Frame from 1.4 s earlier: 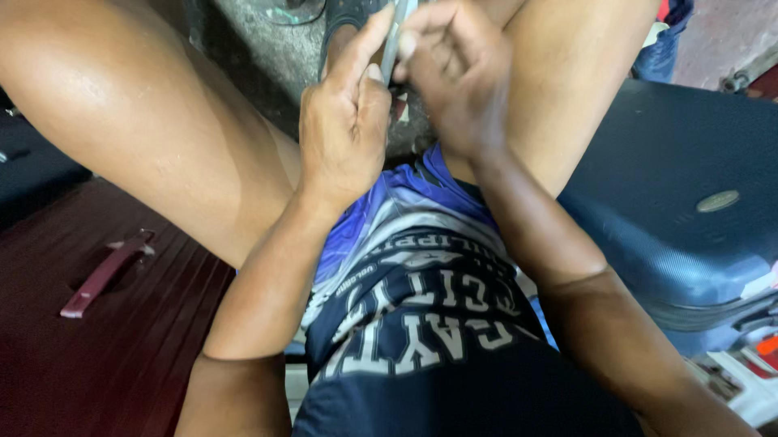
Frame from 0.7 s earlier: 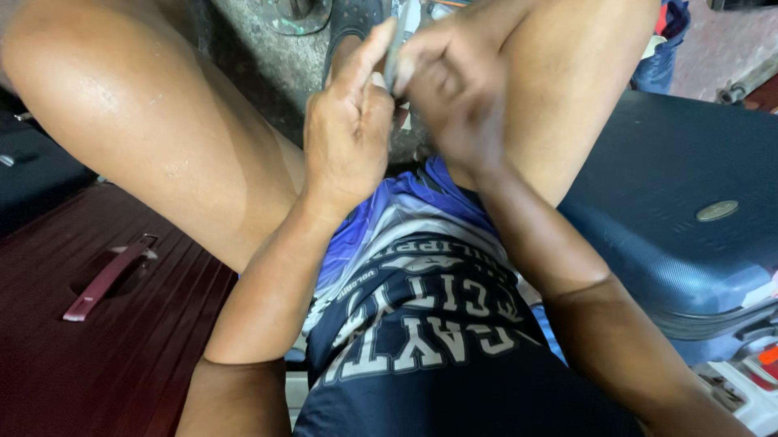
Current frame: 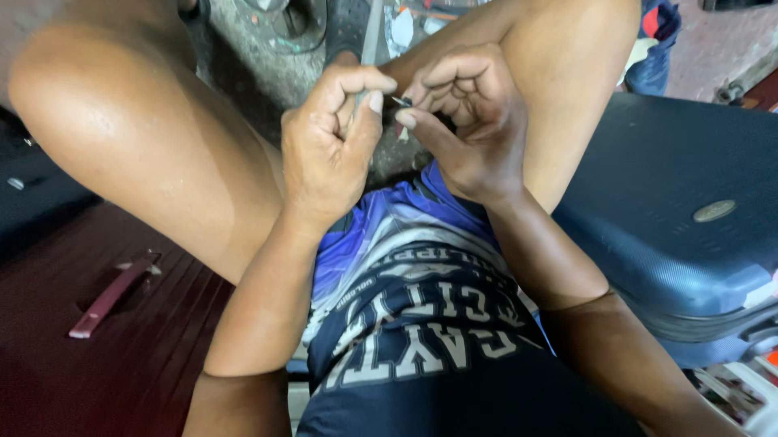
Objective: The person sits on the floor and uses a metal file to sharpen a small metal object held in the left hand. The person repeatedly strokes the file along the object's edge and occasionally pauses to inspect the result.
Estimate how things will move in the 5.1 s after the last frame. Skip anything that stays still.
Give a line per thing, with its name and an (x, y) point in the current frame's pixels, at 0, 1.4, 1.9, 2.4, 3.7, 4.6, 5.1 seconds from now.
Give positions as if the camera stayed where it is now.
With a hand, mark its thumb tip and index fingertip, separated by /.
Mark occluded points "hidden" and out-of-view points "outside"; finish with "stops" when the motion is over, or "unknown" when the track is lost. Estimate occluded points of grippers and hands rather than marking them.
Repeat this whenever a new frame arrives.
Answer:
flat metal file: (370, 51) (375, 57) (393, 67) (388, 72) (323, 54) (259, 32) (246, 70)
small metal pin with black head: (402, 103) (391, 91) hidden hidden hidden (399, 185) (508, 141)
left hand: (379, 92)/(384, 86) (357, 97)/(357, 31) (374, 106)/(388, 47) (369, 104)/(384, 51) (331, 94)/(340, 83) (266, 58)/(239, 9) (252, 86)/(235, 34)
right hand: (406, 111)/(437, 82) (405, 94)/(399, 82) (399, 93)/(399, 82) (401, 79)/(401, 71) (405, 174)/(385, 160) (424, 193)/(388, 174) (533, 145)/(520, 132)

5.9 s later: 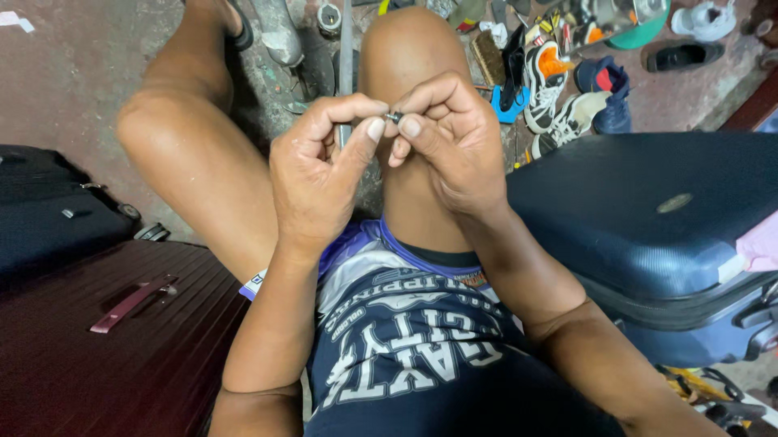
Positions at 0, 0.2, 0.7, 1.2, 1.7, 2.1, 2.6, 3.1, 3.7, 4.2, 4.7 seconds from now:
flat metal file: (346, 67) (343, 68) (324, 106) outside outside outside outside outside outside outside outside
small metal pin with black head: (394, 117) (386, 120) (365, 183) (230, 58) outside outside outside outside outside outside outside
left hand: (376, 123)/(378, 108) (373, 126)/(375, 115) (350, 187)/(344, 174) (224, 61)/(214, 58) outside outside outside outside outside outside outside
right hand: (410, 120)/(411, 109) (399, 126)/(403, 113) (322, 98)/(289, 124) outside outside (310, 1)/outside outside outside outside outside outside

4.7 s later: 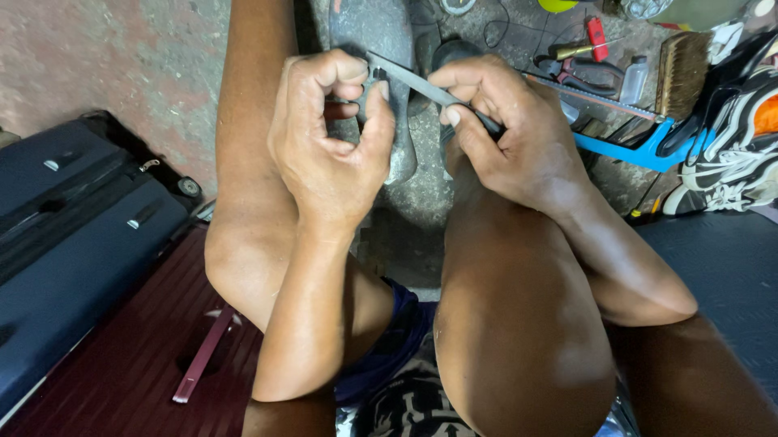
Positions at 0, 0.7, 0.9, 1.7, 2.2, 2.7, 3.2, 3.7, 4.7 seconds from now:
flat metal file: (430, 91) (421, 85) (429, 77) (402, 88) (460, 58) (407, 93) (422, 107) (413, 98) (392, 79)
left hand: (380, 82)/(359, 80) (380, 87)/(366, 102) (380, 84)/(363, 102) (377, 94)/(359, 112) (378, 95)/(359, 115) (375, 92)/(356, 113) (375, 92)/(354, 111) (374, 89)/(356, 108) (372, 84)/(352, 95)
right hand: (453, 111)/(439, 80) (448, 109)/(438, 77) (458, 105)/(452, 73) (429, 122)/(418, 93) (468, 74)/(464, 58) (445, 129)/(427, 96) (438, 113)/(413, 70) (489, 138)/(478, 106) (438, 107)/(413, 81)

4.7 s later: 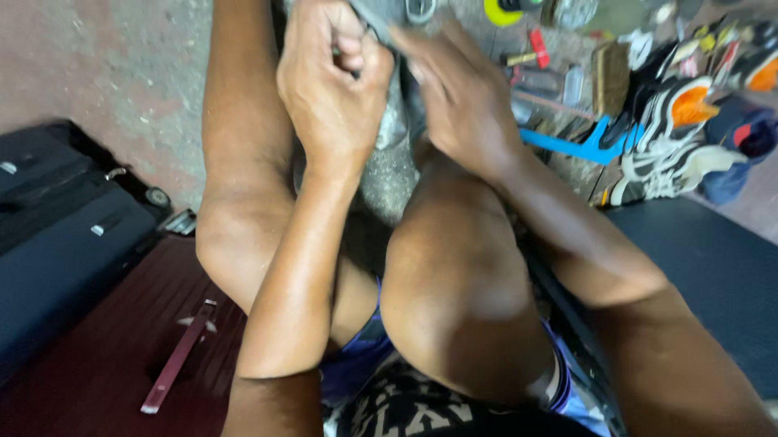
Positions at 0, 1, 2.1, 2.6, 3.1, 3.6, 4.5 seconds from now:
flat metal file: (382, 29) (395, 38) hidden (480, 38) (411, 4) (388, 15) (407, 143)
small metal pin with black head: hidden (371, 32) (370, 25) (352, 28) (356, 30) (367, 44) (392, 180)
left hand: (363, 35)/(347, 38) (368, 45)/(355, 48) (362, 44)/(357, 47) (350, 43)/(336, 31) (351, 41)/(340, 38) (357, 55)/(343, 52) (384, 192)/(357, 164)
right hand: (421, 58)/(401, 28) (430, 72)/(420, 44) (486, 96)/(481, 73) (477, 75)/(467, 66) (399, 30)/(401, 9) (372, 33)/(379, 37) (413, 177)/(417, 168)

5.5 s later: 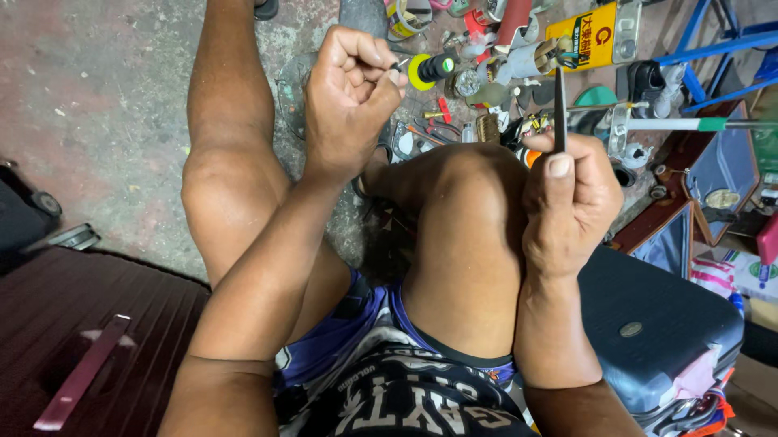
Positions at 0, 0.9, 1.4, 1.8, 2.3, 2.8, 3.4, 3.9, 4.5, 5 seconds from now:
flat metal file: (560, 115) (584, 117) (583, 114) (581, 118) (618, 88) (414, 38) (388, 47) (394, 44) (405, 31) (401, 24)
small metal pin with black head: (397, 66) (379, 53) (374, 52) (370, 48) (363, 33) (372, 20) (373, 12) (373, 14) (378, 2) hidden
left hand: (398, 75)/(378, 58) (368, 62)/(357, 50) (364, 56)/(354, 47) (367, 53)/(357, 42) (363, 41)/(357, 27) (365, 28)/(369, 12) (361, 20)/(369, 9) (367, 24)/(367, 12) (372, 17)/(373, 9) (371, 22)/(372, 20)
right hand: (565, 155)/(540, 151) (595, 163)/(558, 154) (597, 159)/(559, 153) (592, 157)/(560, 148) (624, 144)/(612, 122) (429, 68)/(429, 44) (403, 66)/(400, 42) (405, 61)/(403, 38) (409, 38)/(400, 8) (410, 43)/(403, 11)

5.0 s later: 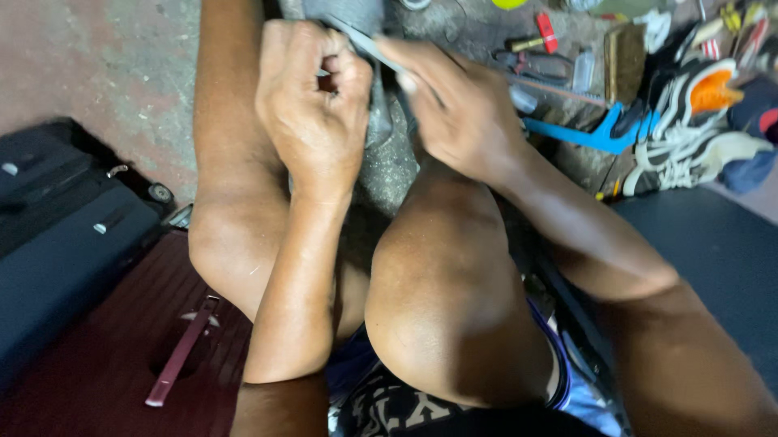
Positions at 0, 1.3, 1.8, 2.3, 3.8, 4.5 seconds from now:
flat metal file: (379, 53) (361, 50) (362, 42) (375, 58) (392, 13) (377, 54)
left hand: (342, 54)/(337, 62) (335, 46)/(328, 50) (343, 47)/(336, 59) (342, 48)/(336, 56) (331, 49)/(330, 51) (342, 49)/(323, 51)
right hand: (398, 73)/(378, 37) (393, 69)/(361, 32) (408, 86)/(393, 52) (397, 79)/(374, 44) (414, 37)/(415, 20) (395, 73)/(386, 43)

